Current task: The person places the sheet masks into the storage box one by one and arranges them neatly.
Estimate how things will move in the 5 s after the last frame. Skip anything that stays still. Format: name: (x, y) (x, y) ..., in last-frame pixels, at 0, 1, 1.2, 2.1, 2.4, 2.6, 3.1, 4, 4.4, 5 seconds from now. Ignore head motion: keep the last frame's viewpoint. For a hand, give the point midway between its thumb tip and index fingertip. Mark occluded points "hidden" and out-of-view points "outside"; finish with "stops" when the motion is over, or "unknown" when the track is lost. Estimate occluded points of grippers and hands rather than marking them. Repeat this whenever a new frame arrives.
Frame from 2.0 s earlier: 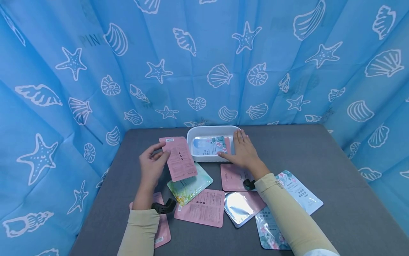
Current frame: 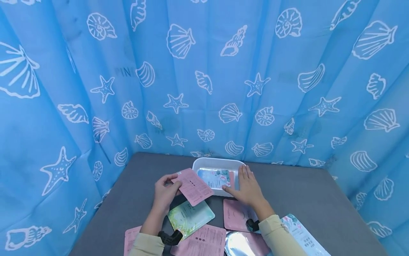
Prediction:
pink sheet mask packet: (192, 186) (189, 179) (190, 176) (207, 175) (208, 175) (209, 175) (210, 175) (216, 178) stops
left hand: (184, 179) (182, 175) (182, 175) (194, 181) (197, 183) (198, 184) (198, 184) (200, 186) (196, 192) (198, 200)

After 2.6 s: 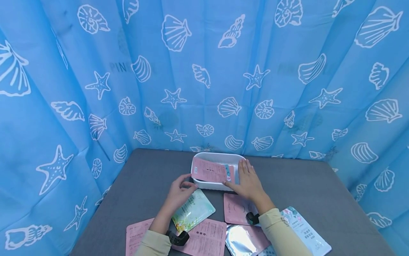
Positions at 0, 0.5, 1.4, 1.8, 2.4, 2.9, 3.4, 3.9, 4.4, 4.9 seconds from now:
left hand: (198, 179) (198, 180) (199, 181) (196, 188) (198, 196) (197, 202) (196, 207) stops

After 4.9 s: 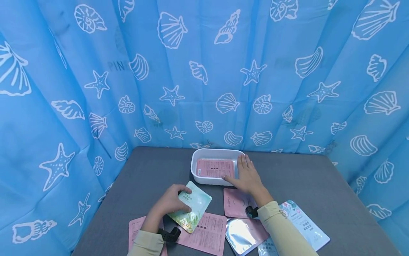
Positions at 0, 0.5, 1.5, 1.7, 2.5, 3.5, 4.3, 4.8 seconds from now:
green floral sheet mask packet: (190, 207) (188, 206) (183, 195) (182, 194) (177, 182) (183, 175) (191, 175) (197, 173)
left hand: (196, 202) (194, 200) (188, 186) (186, 185) (178, 175) (181, 169) (189, 174) (196, 175)

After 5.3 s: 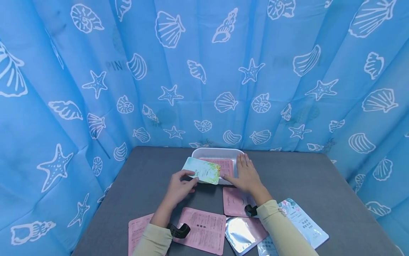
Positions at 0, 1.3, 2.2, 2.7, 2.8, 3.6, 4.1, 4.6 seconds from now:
green floral sheet mask packet: (201, 170) (202, 168) (207, 166) (213, 167) stops
left hand: (201, 176) (201, 173) (203, 174) (201, 175) (200, 176) (206, 193) (213, 204) (216, 215)

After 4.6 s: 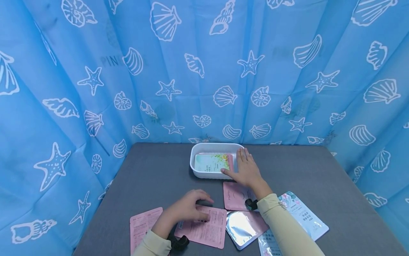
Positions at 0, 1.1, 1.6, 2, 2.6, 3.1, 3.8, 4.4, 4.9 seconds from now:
pink sheet mask packet: (201, 225) (201, 225) (201, 225) (200, 226) (201, 226) (196, 219) (191, 210) (190, 200) (191, 187)
left hand: (216, 210) (216, 219) (214, 220) (214, 219) (212, 218) (208, 211) (201, 199) (197, 187) (194, 174)

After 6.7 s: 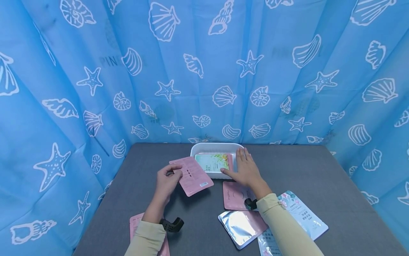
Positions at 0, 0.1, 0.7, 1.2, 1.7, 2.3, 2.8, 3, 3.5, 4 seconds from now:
pink sheet mask packet: (191, 176) (192, 176) (188, 169) (194, 162) (200, 162) (198, 162) (197, 159) (210, 160) (214, 162) (214, 162)
left hand: (185, 169) (186, 169) (184, 167) (192, 169) (198, 170) (194, 167) (196, 167) (198, 168) (192, 170) (176, 182)

